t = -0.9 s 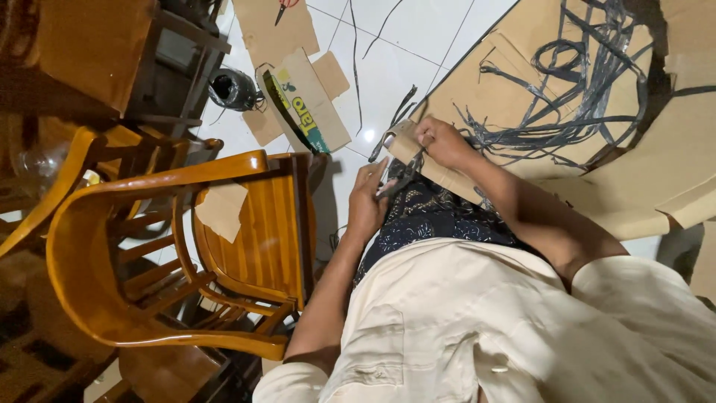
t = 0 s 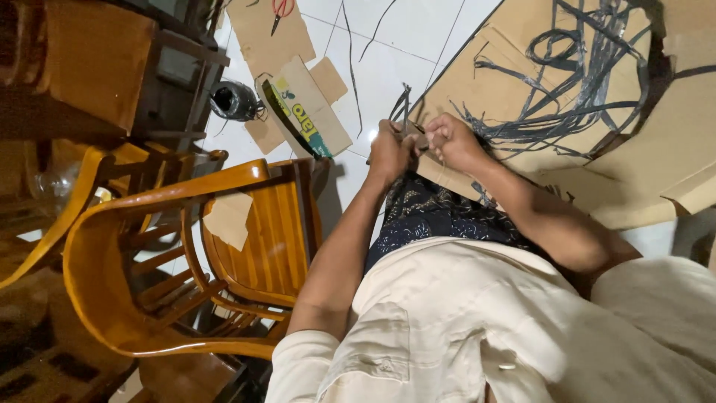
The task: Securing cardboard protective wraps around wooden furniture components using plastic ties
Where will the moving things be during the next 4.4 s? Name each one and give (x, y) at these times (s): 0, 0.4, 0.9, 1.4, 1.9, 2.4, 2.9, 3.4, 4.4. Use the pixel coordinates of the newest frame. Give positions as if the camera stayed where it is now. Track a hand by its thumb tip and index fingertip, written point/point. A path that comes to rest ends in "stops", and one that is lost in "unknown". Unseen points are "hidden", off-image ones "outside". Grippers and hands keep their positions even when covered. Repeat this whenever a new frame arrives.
black plastic tie: (405, 127) (417, 138) (420, 139) (412, 143) (413, 143) (414, 149) (409, 151) (409, 147) (414, 150)
left hand: (419, 139)/(406, 136) (418, 148)/(417, 148) (425, 141)/(415, 150) (415, 142)/(414, 151) (416, 142)/(417, 155) (416, 143)/(413, 151) (408, 154)/(396, 135) (410, 151)/(388, 136) (400, 160)/(388, 146)
right hand: (430, 138)/(427, 129) (422, 138)/(420, 129) (427, 139)/(420, 137) (418, 151)/(418, 151) (425, 147)/(422, 130) (416, 151)/(417, 146) (419, 154)/(413, 151) (419, 155)/(411, 151) (419, 133)/(434, 148)

